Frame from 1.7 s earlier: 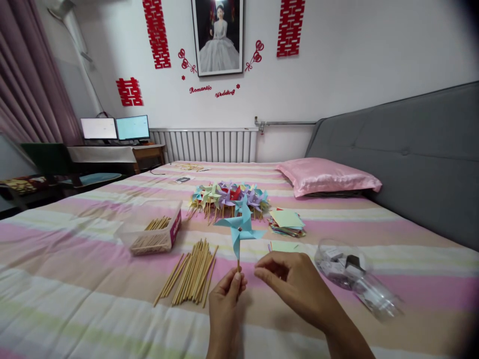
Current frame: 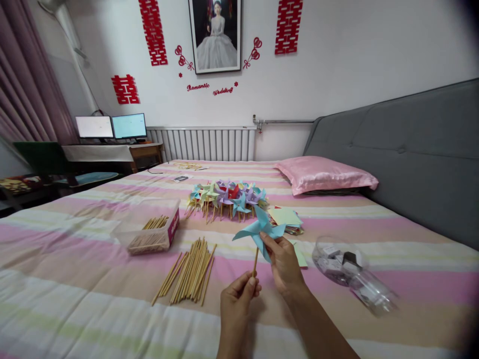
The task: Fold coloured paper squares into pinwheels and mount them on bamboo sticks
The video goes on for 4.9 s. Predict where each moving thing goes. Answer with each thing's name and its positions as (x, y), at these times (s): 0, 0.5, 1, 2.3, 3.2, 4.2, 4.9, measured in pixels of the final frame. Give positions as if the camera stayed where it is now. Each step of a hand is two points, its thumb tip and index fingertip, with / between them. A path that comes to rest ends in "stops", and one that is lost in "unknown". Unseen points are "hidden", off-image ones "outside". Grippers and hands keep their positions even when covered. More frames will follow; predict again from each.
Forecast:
blue paper pinwheel on a bamboo stick: (260, 232) (262, 234) (262, 233) (250, 230) (231, 228) (237, 219) (242, 199)
left hand: (258, 277)/(256, 272) (261, 278)/(258, 273) (261, 278)/(258, 273) (255, 275)/(251, 269) (242, 270)/(237, 265) (249, 277)/(248, 275) (225, 275)/(225, 271)
right hand: (260, 232)/(261, 235) (262, 233)/(264, 237) (261, 232)/(262, 235) (258, 232)/(258, 238) (240, 253)/(240, 245) (237, 253)/(237, 255) (241, 235)/(240, 239)

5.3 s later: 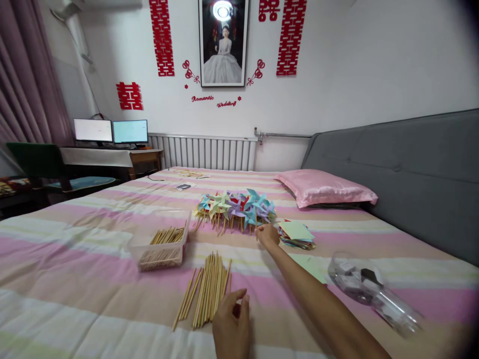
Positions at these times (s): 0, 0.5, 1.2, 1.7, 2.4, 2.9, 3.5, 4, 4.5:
light green paper square: (313, 267) (313, 267) (313, 267) (313, 267) (301, 264) (302, 263) (308, 250) (303, 351) (302, 354)
small pale pin: hidden hidden hidden hidden (266, 310) (265, 309) (265, 310) (277, 341) hidden
left hand: (250, 292)/(248, 291) (246, 290)/(245, 289) (220, 298)/(222, 289) (213, 305)/(216, 293) (268, 310)/(269, 303) (267, 309)/(269, 303) (270, 310)/(270, 305) (276, 338)/(275, 333) outside

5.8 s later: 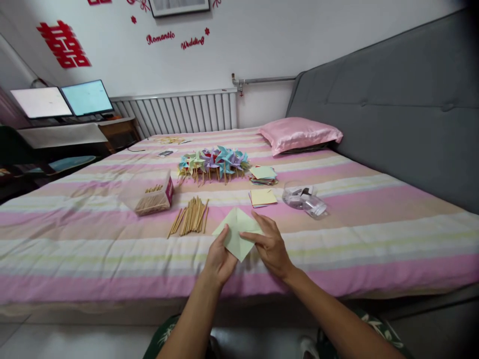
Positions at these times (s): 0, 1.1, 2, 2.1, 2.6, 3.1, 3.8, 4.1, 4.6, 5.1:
light green paper square: (238, 232) (240, 241) (241, 239) (241, 239) (243, 243) stops
left hand: (228, 223)/(237, 217) (227, 234)/(232, 229) (235, 236)/(239, 233) (236, 236)/(239, 233) (240, 236)/(242, 236) (243, 240)/(245, 241) (246, 246)/(243, 245) (246, 245)/(242, 242) stops
right hand: (255, 236)/(240, 233) (248, 249)/(243, 249) (247, 246)/(249, 252) (248, 244)/(249, 250) (248, 242)/(255, 249) (247, 250)/(255, 252) (247, 251)/(255, 252) (247, 245)/(252, 235) (248, 241)/(254, 216) (253, 232)/(257, 216)

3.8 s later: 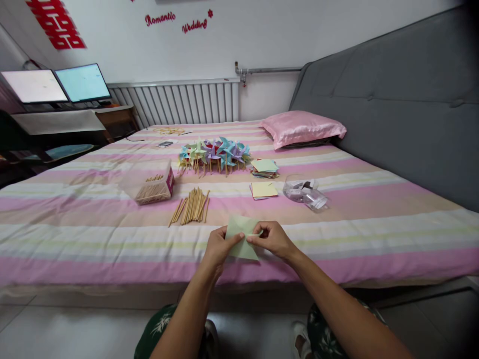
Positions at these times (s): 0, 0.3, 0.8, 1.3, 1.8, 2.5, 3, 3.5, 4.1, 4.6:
light green paper square: (243, 236) (243, 235) (243, 233) (244, 234) (232, 228) (234, 226) (237, 224) stops
left hand: (247, 234)/(244, 233) (247, 234)/(243, 230) (247, 233)/(242, 226) (248, 234)/(244, 229) (233, 225)/(230, 220) (237, 227)/(234, 220) (241, 225)/(237, 220) stops
right hand: (248, 239)/(255, 240) (248, 234)/(253, 224) (249, 229)/(255, 206) (254, 221)/(258, 206) (258, 228)/(254, 220) (242, 238)/(240, 238) (245, 230)/(248, 234) (245, 229)/(251, 233) (245, 231)/(249, 236) (244, 230)/(253, 232)

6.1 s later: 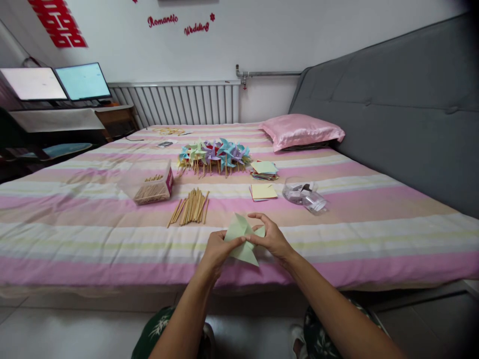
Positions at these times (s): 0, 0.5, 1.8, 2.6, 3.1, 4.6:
light green paper square: (245, 238) (241, 235) (233, 228) (231, 229) (232, 227) (237, 225)
left hand: (249, 237)/(245, 238) (243, 232)/(241, 233) (233, 227)/(230, 225) (232, 226)/(230, 223) (236, 227)/(231, 225) (241, 227)/(237, 223)
right hand: (245, 238)/(249, 217) (253, 223)/(255, 212) (242, 241)/(239, 239) (243, 240)/(238, 233) (240, 236)/(240, 238) (243, 229)/(244, 234)

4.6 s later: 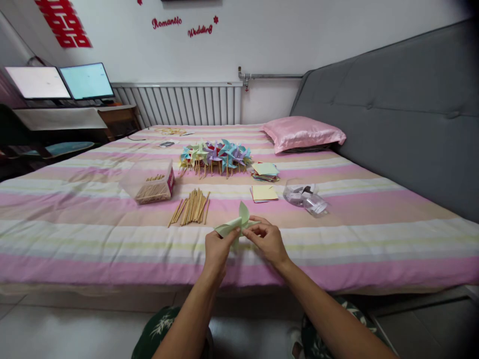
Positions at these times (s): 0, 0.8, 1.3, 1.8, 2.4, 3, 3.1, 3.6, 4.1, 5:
light green paper square: (238, 225) (237, 225) (237, 227) (238, 230) (247, 229) (245, 241) (245, 241) (244, 241) (242, 236) (232, 230)
left hand: (242, 227)/(238, 223) (241, 228)/(239, 226) (240, 229)/(237, 228) (240, 227)/(237, 225) (246, 230)/(244, 226) (246, 236)/(242, 242) (246, 236)/(242, 243) (247, 235)/(244, 239) (245, 233)/(241, 237) (231, 227)/(228, 229)
right hand: (244, 230)/(245, 235) (243, 232)/(245, 237) (243, 232)/(253, 231) (241, 233)/(240, 231) (248, 225)/(251, 228) (244, 238)/(247, 240) (244, 239)/(248, 242) (245, 235)/(249, 240) (246, 232)/(247, 235) (239, 249)/(230, 243)

